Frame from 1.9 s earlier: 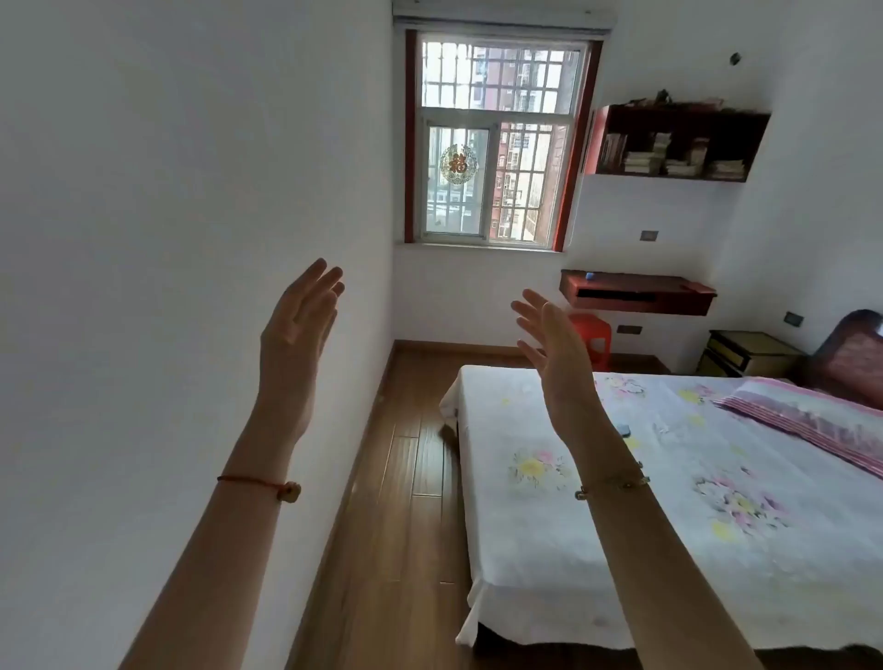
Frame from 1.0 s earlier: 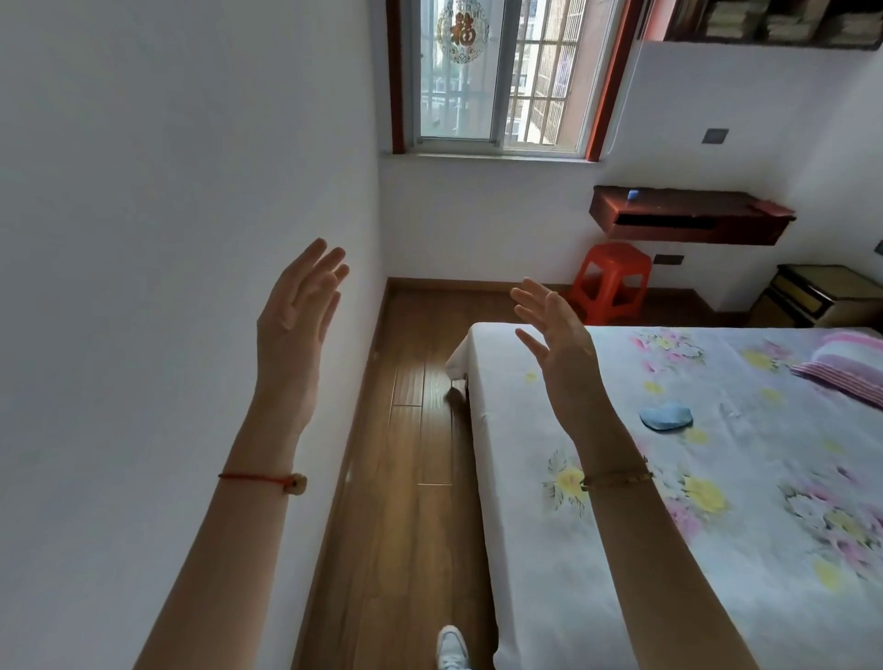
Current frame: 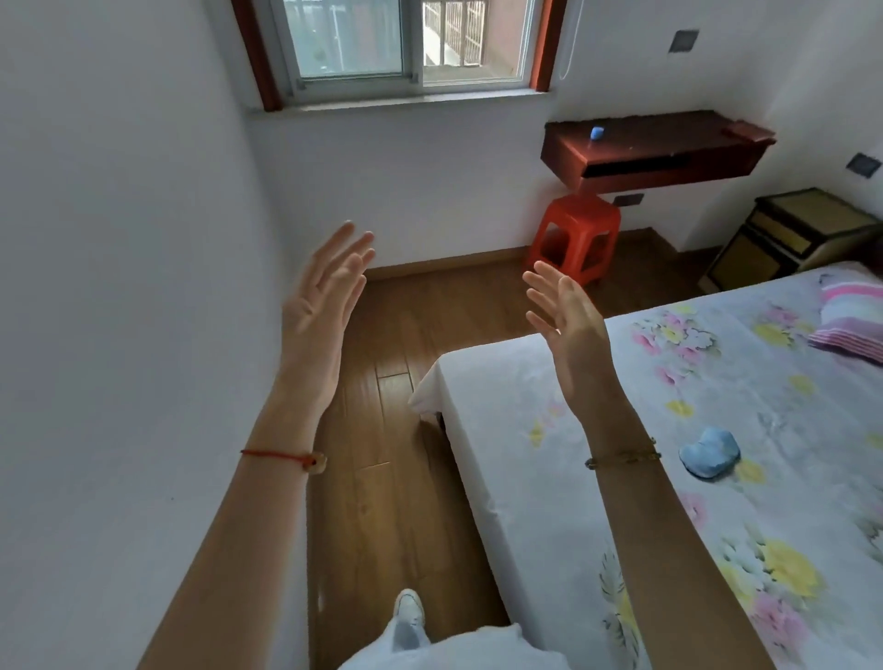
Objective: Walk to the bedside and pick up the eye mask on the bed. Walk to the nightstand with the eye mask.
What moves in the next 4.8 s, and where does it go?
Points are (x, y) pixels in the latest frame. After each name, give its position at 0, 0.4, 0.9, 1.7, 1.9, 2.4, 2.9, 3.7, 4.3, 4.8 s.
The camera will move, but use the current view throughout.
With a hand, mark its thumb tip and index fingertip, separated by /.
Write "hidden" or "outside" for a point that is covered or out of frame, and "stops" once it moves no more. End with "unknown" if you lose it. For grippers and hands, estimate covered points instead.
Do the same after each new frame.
light blue eye mask: (711, 453) (711, 453) (711, 453) (711, 453) (711, 453) (711, 453) (707, 452) (610, 451) (591, 452) (587, 461)
left hand: (356, 263)/(355, 230) (433, 183)/(438, 169) (558, 149)/(565, 142) (672, 219)/(689, 222) (697, 269)/(710, 273) (710, 391)/(723, 389) (675, 414)/(686, 414) (588, 445)/(598, 446) (584, 425)/(586, 441) (577, 441)/(590, 447)
right hand: (560, 278)/(534, 264) (578, 233)/(563, 223) (652, 210)/(642, 204) (738, 296)/(740, 294) (761, 344)/(759, 349) (728, 458)/(722, 464) (698, 465)/(692, 465) (605, 437)/(602, 440) (600, 430)/(582, 441) (592, 469)/(593, 478)

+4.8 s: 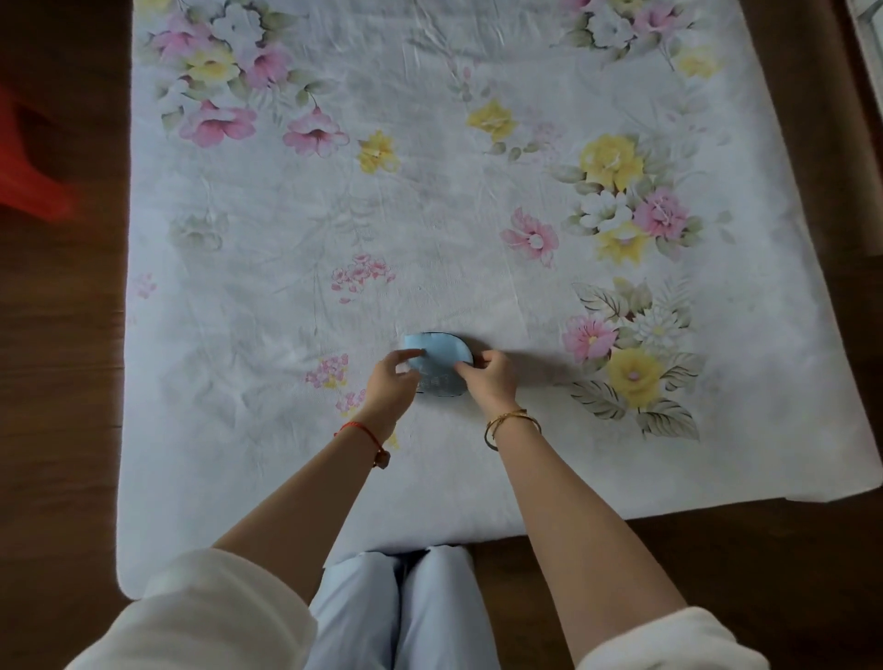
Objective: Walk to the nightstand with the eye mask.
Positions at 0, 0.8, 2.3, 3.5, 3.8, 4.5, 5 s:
light blue eye mask: (437, 362) (379, 320) hidden hidden hidden outside outside
left hand: (408, 375)/(420, 352) (337, 340)/(309, 300) unknown
right hand: (457, 366)/(466, 364) (414, 319)/(411, 306) unknown

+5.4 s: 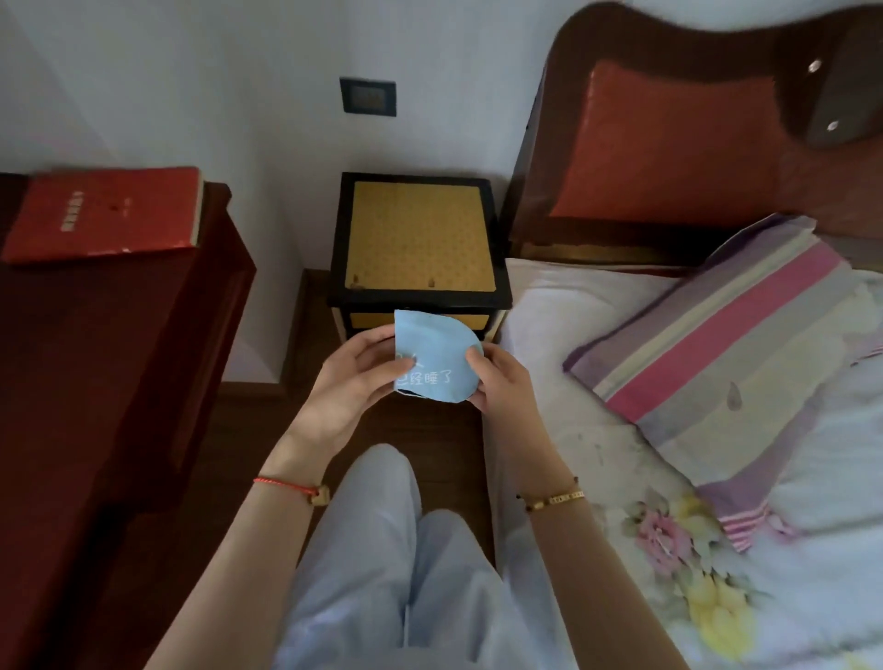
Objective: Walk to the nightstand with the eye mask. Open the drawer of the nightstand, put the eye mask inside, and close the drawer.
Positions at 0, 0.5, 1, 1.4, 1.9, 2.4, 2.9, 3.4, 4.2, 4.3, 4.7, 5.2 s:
light blue eye mask: (436, 356) (436, 406) (448, 400) (446, 398) (441, 419) (442, 419) (438, 438) (436, 438) (423, 387) (423, 389) (429, 411) (429, 411)
yellow nightstand drawer with black trim: (386, 321) (386, 321) (386, 321) (420, 328) (419, 343) (421, 352) (412, 410) (421, 446) stops
left hand: (412, 363)/(406, 329) (418, 391)/(414, 365) (421, 336)/(419, 334) (417, 339)/(417, 335) (419, 350)/(419, 350) (420, 356)/(425, 357) (420, 401)/(431, 397) (407, 407)/(417, 409) (409, 380)/(401, 364) (409, 380)/(401, 366) (396, 393)/(397, 388) (379, 423)/(386, 406)
right hand: (468, 348)/(463, 343) (458, 384)/(456, 380) (469, 383)/(468, 380) (468, 382)/(466, 379) (463, 399)/(458, 395) (463, 398)/(460, 395) (460, 408)/(458, 405) (458, 408)/(453, 403) (437, 365)/(443, 362) (436, 371)/(443, 372) (462, 375)/(465, 374) (467, 422)/(464, 413)

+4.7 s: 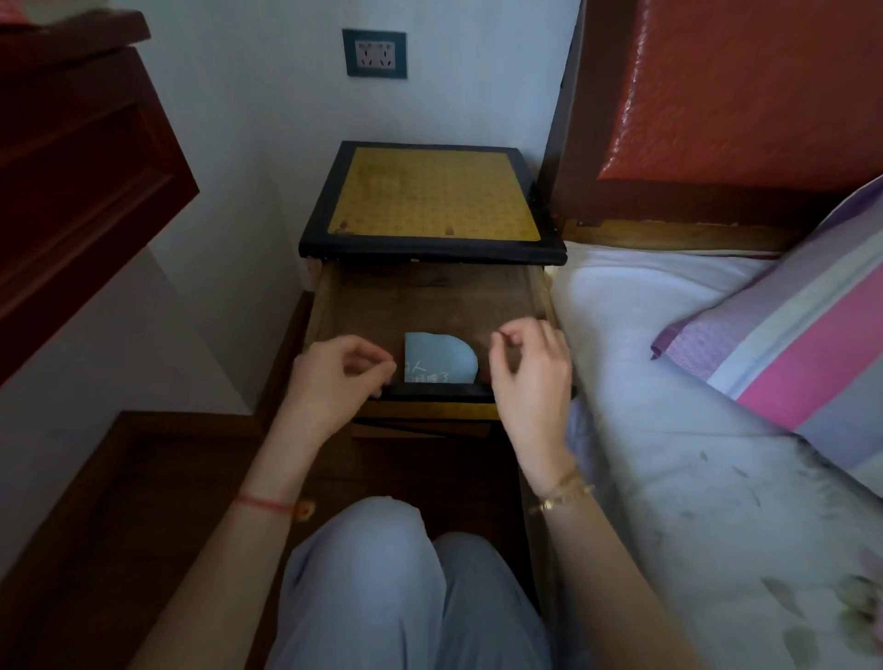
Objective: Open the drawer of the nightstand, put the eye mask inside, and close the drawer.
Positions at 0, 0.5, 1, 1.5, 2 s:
yellow nightstand drawer with black trim: (435, 407) (435, 407) (441, 392) (443, 318) (441, 280)
left hand: (391, 365)/(393, 357) (363, 422)/(376, 396) (366, 407)/(378, 372) (401, 353)/(395, 307) (401, 320)/(397, 273)
right hand: (500, 336)/(504, 337) (510, 423)/(504, 410) (503, 410)/(510, 385) (473, 362)/(498, 315) (464, 312)/(489, 280)

